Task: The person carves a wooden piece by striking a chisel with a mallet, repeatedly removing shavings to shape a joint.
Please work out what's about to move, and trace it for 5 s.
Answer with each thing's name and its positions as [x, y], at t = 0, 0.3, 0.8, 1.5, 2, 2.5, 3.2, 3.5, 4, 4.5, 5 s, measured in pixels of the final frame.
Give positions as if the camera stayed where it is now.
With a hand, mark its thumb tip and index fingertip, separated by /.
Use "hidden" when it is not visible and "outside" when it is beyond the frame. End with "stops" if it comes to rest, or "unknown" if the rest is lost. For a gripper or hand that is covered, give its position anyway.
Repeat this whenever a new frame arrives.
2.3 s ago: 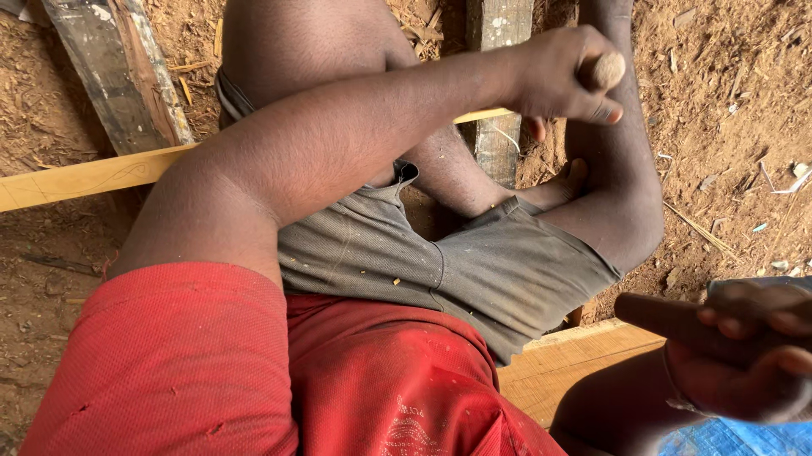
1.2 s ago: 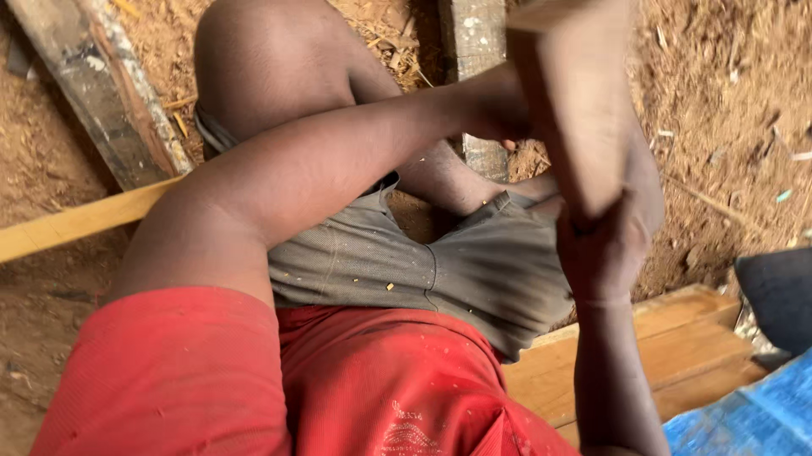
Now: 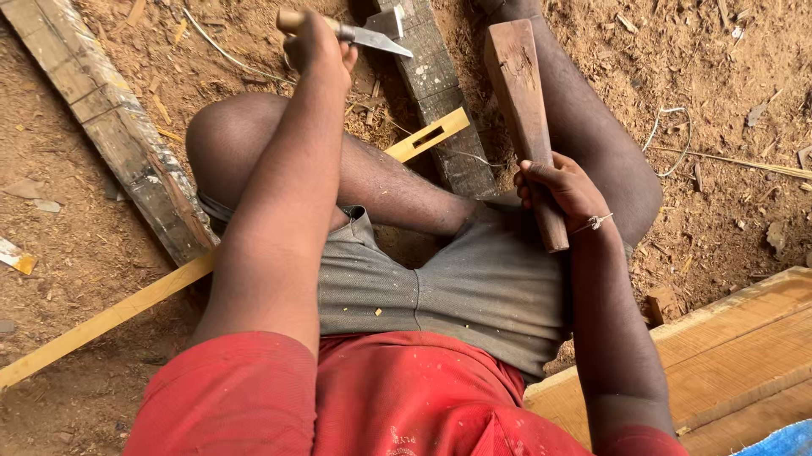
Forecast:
wooden mallet: [525, 127] [527, 128] [525, 126] [515, 129] [517, 135] [519, 129] [502, 143] [498, 132] stops
narrow-bladed chisel: [343, 32] [336, 15] outside outside outside outside outside hidden hidden hidden hidden
wide-bladed chisel: [378, 24] [378, 24] [378, 24] [378, 24] [355, 28] [415, 48] [431, 36] [431, 42] [423, 46] [431, 48] [432, 47]
left hand: [300, 8]/[328, 30] [340, 32]/[317, 31] [301, 28]/outside [334, 13]/outside [340, 43]/[337, 25] [427, 13]/[447, 31] [457, 70]/[459, 51] [462, 75]/[455, 68] [459, 66]/[439, 72] [467, 64]/[444, 76] [473, 57]/[451, 70]
right hand: [524, 162]/[522, 162] [523, 162]/[522, 162] [522, 161]/[523, 161] [515, 161]/[516, 161] [518, 166]/[517, 168] [524, 156]/[517, 161] [498, 174]/[502, 175] [493, 165]/[498, 166] stops

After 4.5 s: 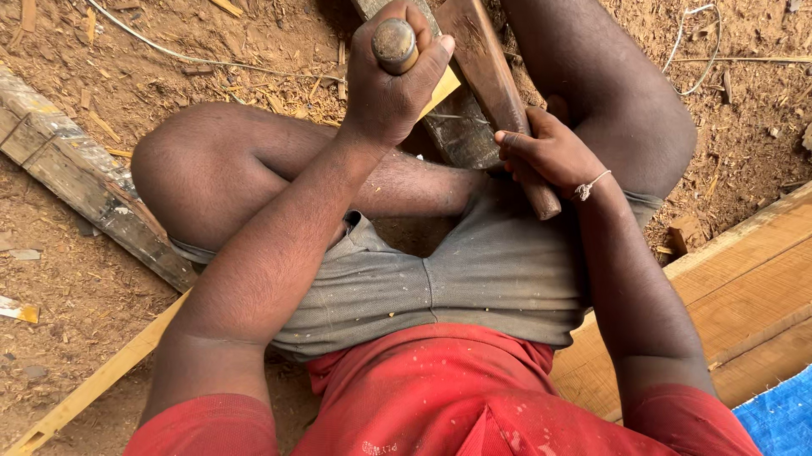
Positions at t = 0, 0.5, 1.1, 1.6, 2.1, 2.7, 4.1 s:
wide-bladed chisel: [396, 51] [398, 48] [412, 47] [411, 47] [410, 50] [406, 51] [399, 47]
left hand: [447, 42]/[421, 65] [453, 32]/[428, 55] [458, 41]/[438, 58] [456, 41]/[437, 60] [453, 46]/[435, 65] [452, 44]/[434, 65] [446, 44]/[431, 32]

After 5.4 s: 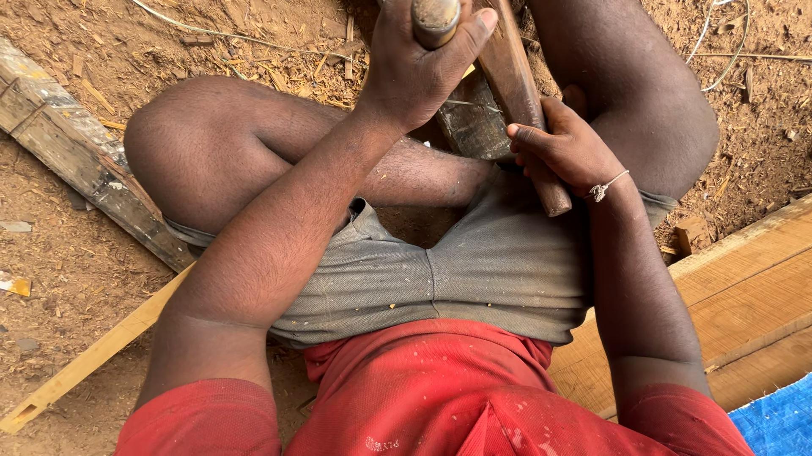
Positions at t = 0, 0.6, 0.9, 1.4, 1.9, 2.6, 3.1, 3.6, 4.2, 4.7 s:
wooden mallet: [515, 91] [514, 90] [516, 90] [538, 82] [723, 84] [565, 81] [548, 72] [559, 60] [809, 67] [775, 105]
wide-bladed chisel: [434, 25] [440, 26] [442, 26] [438, 24] [427, 32] hidden hidden [444, 62] [445, 65] [408, 86]
left hand: [484, 21]/[463, 35] [489, 25]/[466, 33] [490, 24]/[467, 30] [486, 21]/[462, 40] [475, 26]/[445, 39] [500, 55]/[483, 54] [486, 42]/[472, 54] [492, 56]/[474, 65] [479, 45]/[455, 45] [455, 83]/[422, 65]
right hand: [510, 127]/[516, 121] [509, 129]/[515, 121] [511, 129]/[516, 121] [527, 137]/[543, 92] [594, 184]/[650, 78] [594, 126]/[649, 60] [615, 115]/[658, 62] [598, 125]/[655, 62] [718, 63]/[753, 43] [811, 106]/outside

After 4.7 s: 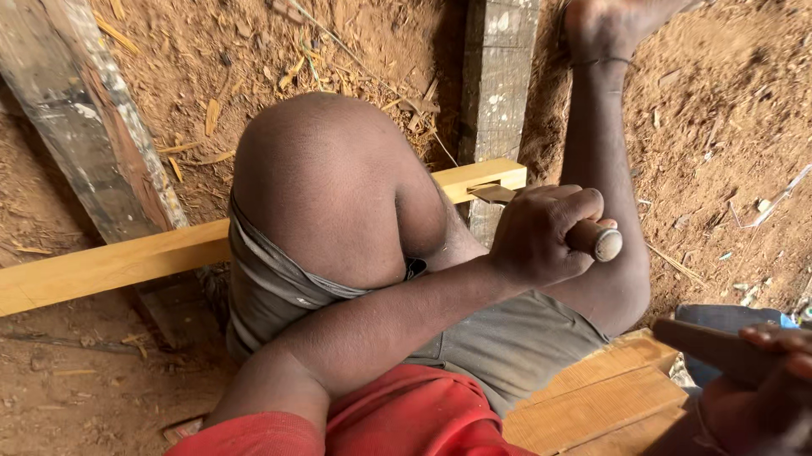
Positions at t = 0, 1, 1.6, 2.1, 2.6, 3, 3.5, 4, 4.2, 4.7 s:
wooden mallet: [749, 355] [759, 356] [749, 383] [781, 386] [797, 331] [641, 237] [604, 274] [591, 243] [593, 243] [592, 253]
wide-bladed chisel: [548, 219] [547, 220] [543, 219] [544, 219] [542, 220] [545, 217] [590, 198] [669, 231] [633, 214] [635, 209]
left hand: [592, 244]/[583, 222] [586, 241]/[585, 218] [581, 241]/[581, 214] [578, 239]/[578, 218] [574, 237]/[570, 223] [586, 226]/[581, 203] [620, 205]/[619, 183] [703, 242]/[696, 227] [670, 233]/[647, 222] [650, 226]/[659, 206]
right hand: [773, 370]/[765, 354] [667, 289]/[709, 287] [757, 355]/outside [705, 317]/[769, 319] [662, 293]/[719, 304] [612, 283]/[631, 282] [548, 259]/[545, 257] [539, 249]/[537, 237] [538, 251]/[541, 233] [545, 246]/[548, 227]

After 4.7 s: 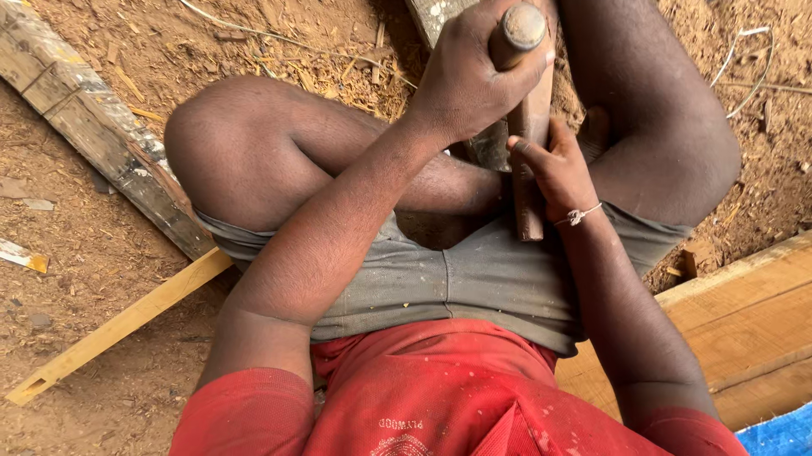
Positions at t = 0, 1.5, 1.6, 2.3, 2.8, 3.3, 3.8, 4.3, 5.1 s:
wooden mallet: [530, 120] [401, 38] stops
wide-bladed chisel: [511, 43] hidden hidden [481, 96] [486, 99] [441, 94] [424, 96] [429, 112] [397, 101]
left hand: [545, 53]/[536, 24] [532, 68]/[525, 49] [534, 74]/[527, 49] [536, 86]/[511, 67] [533, 94]/[509, 78] [547, 112]/[530, 94] [543, 98]/[525, 77] [538, 124]/[529, 104] [500, 89]/[487, 92]

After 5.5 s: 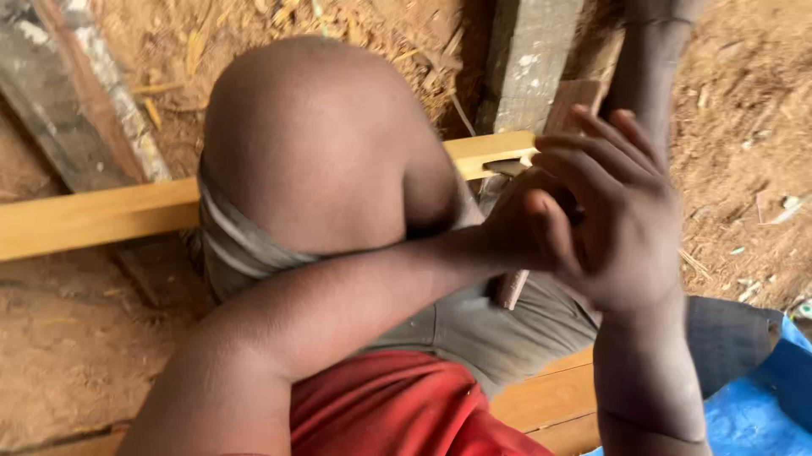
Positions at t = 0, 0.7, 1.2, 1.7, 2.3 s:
wide-bladed chisel: [533, 181] [593, 226] [571, 219] [554, 183] hidden
left hand: [617, 230]/[603, 212] [654, 272]/[650, 237] [633, 257]/[630, 229] [623, 226]/[615, 195] [534, 204]/[555, 172]
right hand: [536, 190]/[553, 150] [654, 287]/[665, 198] [674, 312]/[741, 218] [560, 188]/[589, 139] [566, 178]/[584, 155]

